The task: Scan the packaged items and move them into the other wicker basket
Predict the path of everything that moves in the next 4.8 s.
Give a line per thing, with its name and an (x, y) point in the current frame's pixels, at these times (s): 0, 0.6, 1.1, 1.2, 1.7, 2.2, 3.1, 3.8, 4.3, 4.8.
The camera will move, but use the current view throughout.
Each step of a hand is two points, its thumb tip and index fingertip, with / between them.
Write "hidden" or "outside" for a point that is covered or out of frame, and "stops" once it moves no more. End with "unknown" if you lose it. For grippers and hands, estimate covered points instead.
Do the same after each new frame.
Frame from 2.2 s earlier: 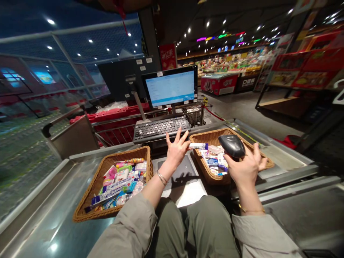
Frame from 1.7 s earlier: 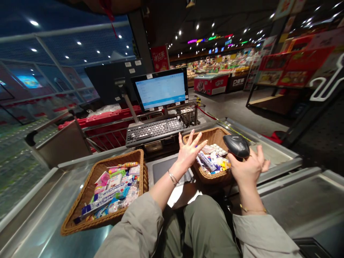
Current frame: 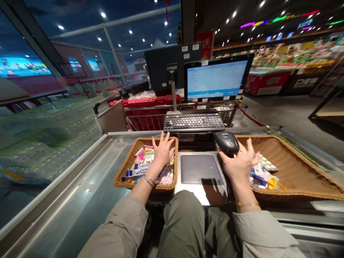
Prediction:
black handheld barcode scanner: (226, 143) (215, 145) (216, 146) (216, 146) (215, 146) (217, 146) (216, 147) (212, 149) (210, 149) (209, 151)
white patterned candy roll: hidden hidden hidden hidden (152, 170) (153, 169) (178, 139) (192, 138) stops
left hand: (174, 148)/(174, 140) (173, 166)/(171, 166) (169, 158)/(166, 159) (166, 153)/(163, 154) (156, 155)/(151, 155) (154, 162)/(151, 161) (173, 143)/(172, 139) (188, 143)/(186, 138) stops
right hand: (221, 149)/(228, 141) (211, 151)/(216, 145) (213, 151)/(218, 144) (212, 151)/(218, 144) (211, 152)/(216, 148) (212, 152)/(218, 147) (213, 154)/(217, 152) (211, 156)/(214, 155) (209, 157)/(212, 155) (209, 157)/(210, 154)

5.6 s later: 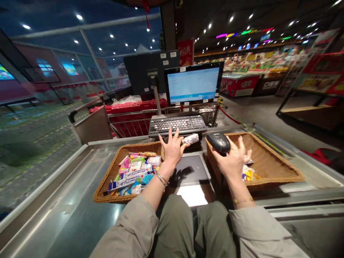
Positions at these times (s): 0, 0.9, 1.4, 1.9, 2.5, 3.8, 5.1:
black handheld barcode scanner: (218, 143) (274, 147) (235, 139) (193, 142) (187, 145) (186, 147) (183, 151)
white patterned candy roll: (191, 139) (248, 163) stops
bright blue candy tin: (147, 179) (147, 179) (147, 179) (147, 179) (151, 179) (162, 145) (170, 144)
left hand: (186, 144)/(185, 138) (228, 149)/(224, 139) (191, 149)/(187, 140) (156, 155)/(153, 148) (151, 181)/(147, 178) (157, 148)/(158, 144) (164, 148)/(167, 143)
right hand: (214, 148)/(222, 139) (264, 151)/(272, 150) (229, 145)/(235, 141) (191, 147)/(194, 145) (186, 151)/(188, 150) (185, 154)/(187, 150) (182, 158)/(184, 156)

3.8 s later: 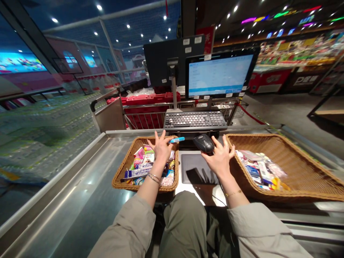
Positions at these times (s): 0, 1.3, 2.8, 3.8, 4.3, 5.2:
black handheld barcode scanner: (204, 143) (200, 148) (198, 150) (243, 142) (293, 147) (282, 147)
bright blue candy tin: (178, 140) (186, 140) (186, 139) (218, 140) (249, 149) (261, 178)
left hand: (172, 142)/(173, 138) (180, 142)/(183, 138) (179, 142)/(182, 138) (208, 142)/(213, 136) (239, 151)/(247, 145) (233, 154)/(233, 144)
right hand: (203, 151)/(205, 147) (200, 155)/(201, 153) (199, 157)/(199, 153) (238, 149)/(245, 140) (280, 152)/(289, 150) (272, 152)/(281, 150)

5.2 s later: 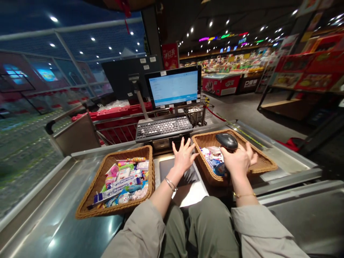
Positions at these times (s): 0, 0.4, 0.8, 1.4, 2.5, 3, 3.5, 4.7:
black handheld barcode scanner: (227, 141) (197, 139) (176, 144) (175, 148) (176, 148) (177, 148) (177, 149) (174, 150)
white and blue candy stick: (122, 182) (122, 182) hidden hidden hidden hidden (134, 174) (151, 147)
left hand: (197, 154)/(196, 145) (164, 154)/(163, 147) (140, 167)/(140, 161) (142, 177)/(142, 174) (129, 171)/(127, 167) (140, 172)/(138, 167) (140, 172)/(137, 171) (147, 154)/(147, 150)
right hand: (221, 146)/(228, 143) (194, 145)/(198, 140) (174, 150)/(177, 147) (174, 154)/(177, 151) (175, 154)/(177, 151) (176, 154)/(178, 151) (176, 155)/(178, 151) (174, 157)/(176, 155)

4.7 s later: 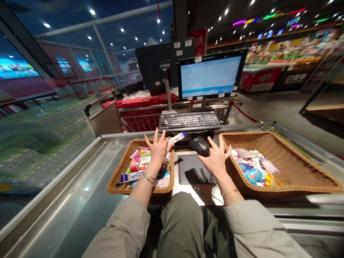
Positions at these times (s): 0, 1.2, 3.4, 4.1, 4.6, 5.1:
black handheld barcode scanner: (200, 145) (198, 147) hidden (221, 138) (202, 143) (201, 145)
white and blue candy stick: (177, 138) (187, 138) (256, 153) (248, 155) (242, 156) (242, 156)
left hand: (171, 144)/(171, 140) (181, 144)/(181, 140) (241, 149)/(247, 143) (179, 147)/(180, 140) (164, 158)/(165, 153) (169, 166)/(172, 162)

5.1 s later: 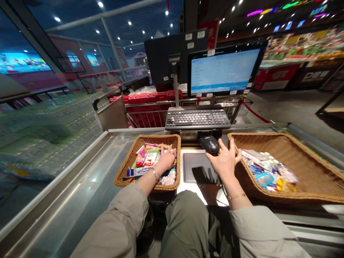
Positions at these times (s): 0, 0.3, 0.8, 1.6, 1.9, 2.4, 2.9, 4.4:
black handheld barcode scanner: (210, 144) (211, 145) (210, 145) (211, 145) (209, 146) (205, 148) (205, 148) (218, 144)
yellow candy pack: hidden (170, 153) (164, 155) (169, 139) (179, 138) (193, 135) (194, 135) (202, 133)
left hand: (174, 164)/(177, 160) (171, 155)/(172, 153) (160, 156)/(161, 153) (163, 141)/(163, 142) (173, 140)/(172, 139) (186, 139)/(185, 137) (187, 139)/(186, 137) (193, 138)/(192, 135)
right hand: (207, 150)/(210, 150) (209, 151)/(212, 150) (208, 151)/(211, 151) (209, 153)/(211, 151) (208, 153)/(210, 152) (205, 155)/(207, 153) (205, 156)/(207, 154) (217, 151)/(219, 148)

